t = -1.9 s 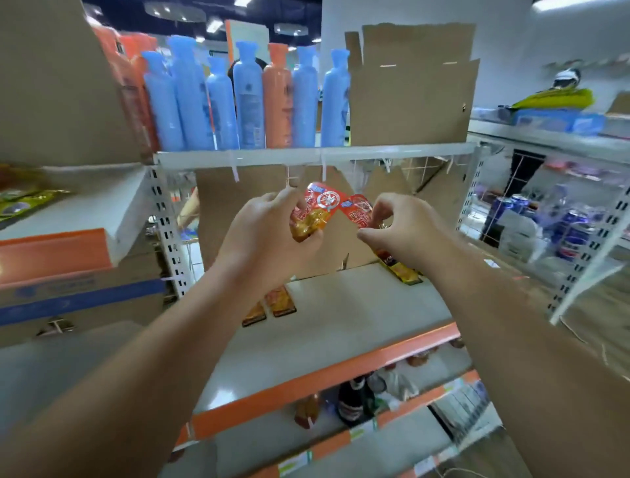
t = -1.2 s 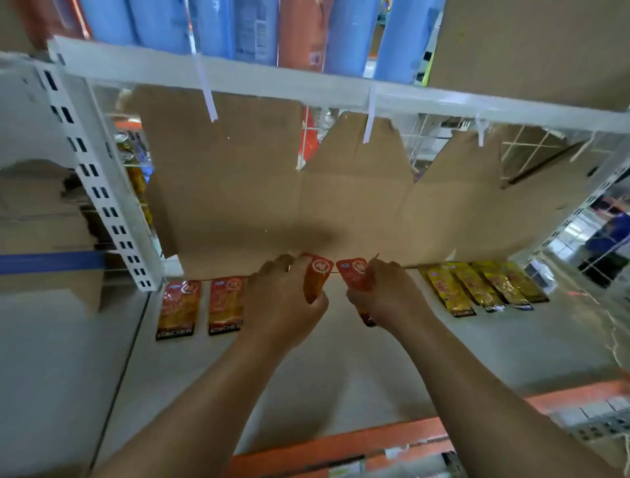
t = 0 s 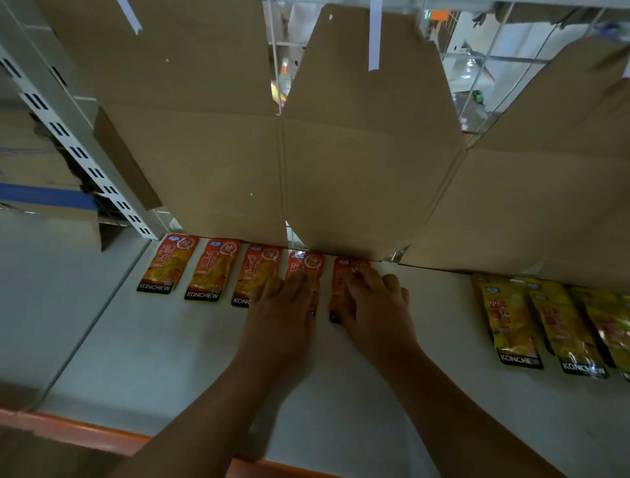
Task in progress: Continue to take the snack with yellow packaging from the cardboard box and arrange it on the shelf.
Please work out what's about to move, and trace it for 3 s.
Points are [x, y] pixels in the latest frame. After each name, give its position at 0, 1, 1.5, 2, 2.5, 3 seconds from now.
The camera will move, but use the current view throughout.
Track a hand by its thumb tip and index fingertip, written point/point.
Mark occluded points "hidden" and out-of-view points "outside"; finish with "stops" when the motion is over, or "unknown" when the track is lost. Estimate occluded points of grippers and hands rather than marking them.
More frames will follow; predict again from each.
left hand: [308, 306]/[308, 278] [315, 310]/[309, 276] [285, 289]/[259, 242] unknown
right hand: [338, 304]/[350, 279] [339, 300]/[349, 273] [295, 286]/[302, 249] unknown

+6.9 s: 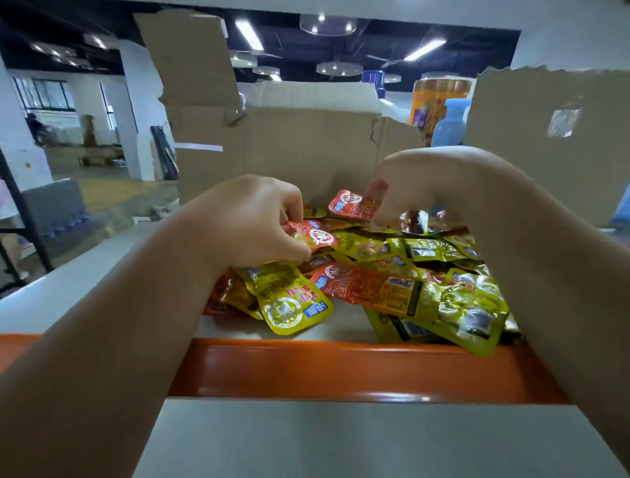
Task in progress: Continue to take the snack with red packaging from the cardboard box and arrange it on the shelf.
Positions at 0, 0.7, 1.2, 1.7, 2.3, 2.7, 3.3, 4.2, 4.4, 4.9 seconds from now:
red snack packet: [309, 237] [433, 200] [461, 178] outside outside outside outside outside stops
red snack packet: [358, 206] [443, 131] [467, 145] outside outside outside outside outside stops
left hand: [308, 252]/[301, 226] [437, 226]/[426, 197] [468, 205]/[452, 176] outside outside outside outside outside outside outside
right hand: [362, 228]/[371, 207] [449, 153]/[447, 132] [474, 164]/[470, 142] outside outside outside outside outside outside outside

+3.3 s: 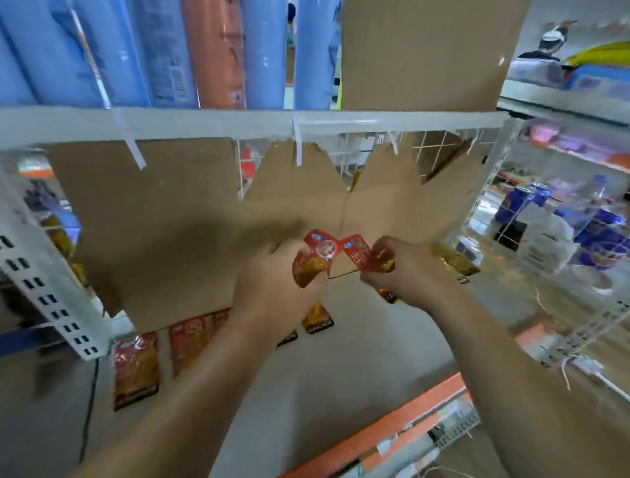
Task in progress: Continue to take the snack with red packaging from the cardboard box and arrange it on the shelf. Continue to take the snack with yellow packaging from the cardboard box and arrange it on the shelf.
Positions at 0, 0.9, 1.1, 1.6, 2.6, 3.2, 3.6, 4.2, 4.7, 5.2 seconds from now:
red snack packet: [314, 257] [323, 324] [325, 323] [325, 324] [399, 337] [384, 301] [365, 284] [361, 283] [366, 283] [370, 284]
red snack packet: [364, 259] [334, 292] [333, 293] [333, 293] [346, 295] stops
left hand: [328, 267]/[312, 253] [328, 341]/[310, 326] [329, 340]/[312, 327] [329, 341]/[311, 327] [385, 353]/[376, 340] [360, 345]/[357, 332] [362, 343]/[357, 333] [363, 342]/[357, 332] [360, 338]/[352, 324] [356, 352]/[344, 337]
right hand: [360, 275]/[373, 261] [328, 300]/[337, 281] [326, 298]/[337, 283] [326, 296]/[337, 283] [394, 339]/[395, 322] [381, 310]/[386, 294] [363, 291]/[370, 281] [353, 287]/[364, 277] [359, 291]/[366, 280] [369, 288]/[372, 289]

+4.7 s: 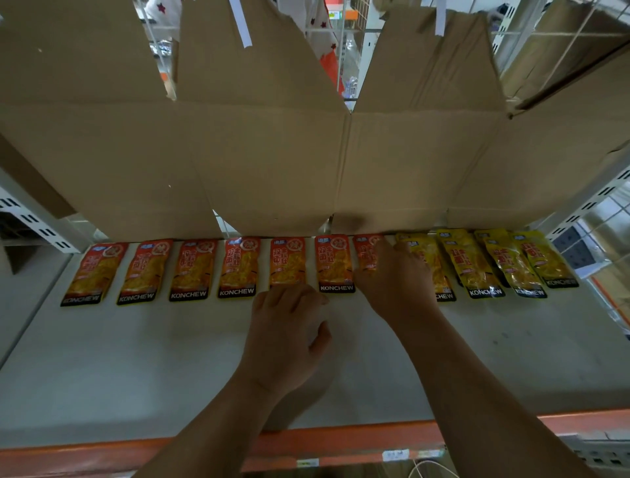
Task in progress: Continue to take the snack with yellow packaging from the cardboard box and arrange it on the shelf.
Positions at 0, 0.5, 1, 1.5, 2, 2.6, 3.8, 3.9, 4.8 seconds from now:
left hand: [322, 325]/[322, 303] [304, 342]/[301, 317] [311, 346]/[307, 321] [292, 327]/[278, 288] outside unknown
right hand: [354, 265]/[376, 252] [369, 265]/[377, 267] [371, 276]/[374, 274] [337, 284]/[340, 258] outside unknown

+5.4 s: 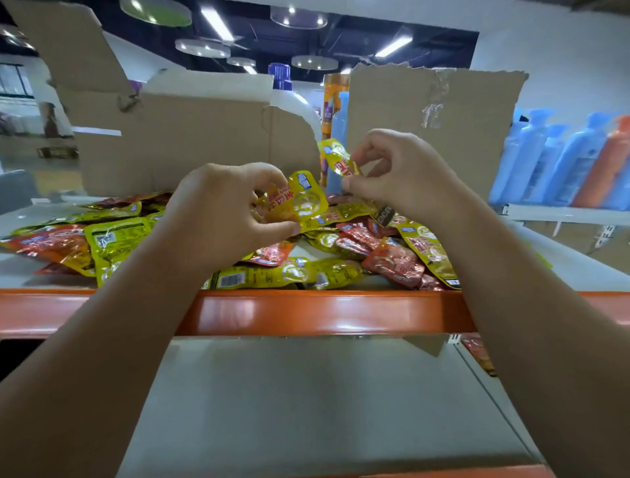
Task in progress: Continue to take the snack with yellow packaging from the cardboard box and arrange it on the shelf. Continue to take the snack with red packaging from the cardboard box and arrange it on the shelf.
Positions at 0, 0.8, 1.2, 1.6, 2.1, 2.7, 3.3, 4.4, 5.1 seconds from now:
yellow snack packet: [293, 202] outside outside outside outside outside outside outside outside
yellow snack packet: [346, 169] outside outside outside outside outside outside outside outside
left hand: [301, 228]/[289, 187] outside outside outside outside outside outside outside outside
right hand: [339, 181]/[353, 167] outside outside outside outside outside outside outside outside

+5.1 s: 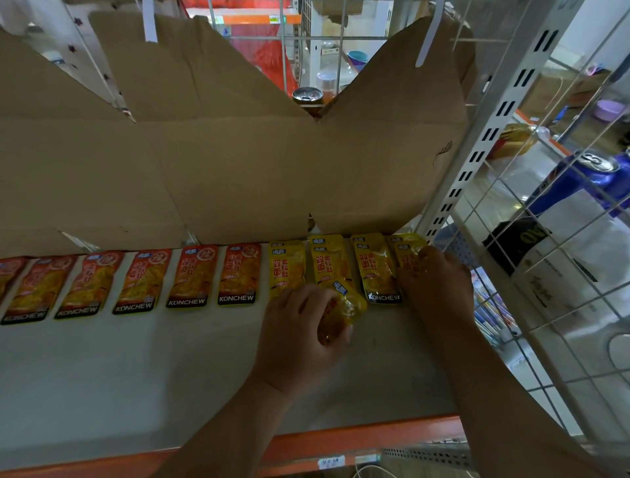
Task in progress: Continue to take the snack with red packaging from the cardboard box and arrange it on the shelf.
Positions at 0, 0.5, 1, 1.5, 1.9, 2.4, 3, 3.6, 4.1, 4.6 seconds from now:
yellow snack packet: [339, 307] [290, 279] [292, 273] [292, 275] [293, 276] [292, 291] hidden hidden hidden hidden
left hand: [347, 325]/[333, 299] [307, 289]/[274, 270] [308, 277]/[273, 258] [311, 275]/[273, 257] [313, 275]/[273, 257] [287, 278]/[262, 259] outside unknown
right hand: [400, 267]/[419, 260] [368, 260]/[382, 245] [371, 272]/[384, 255] [366, 273]/[377, 259] [367, 274]/[378, 260] [330, 271]/[338, 248] outside unknown

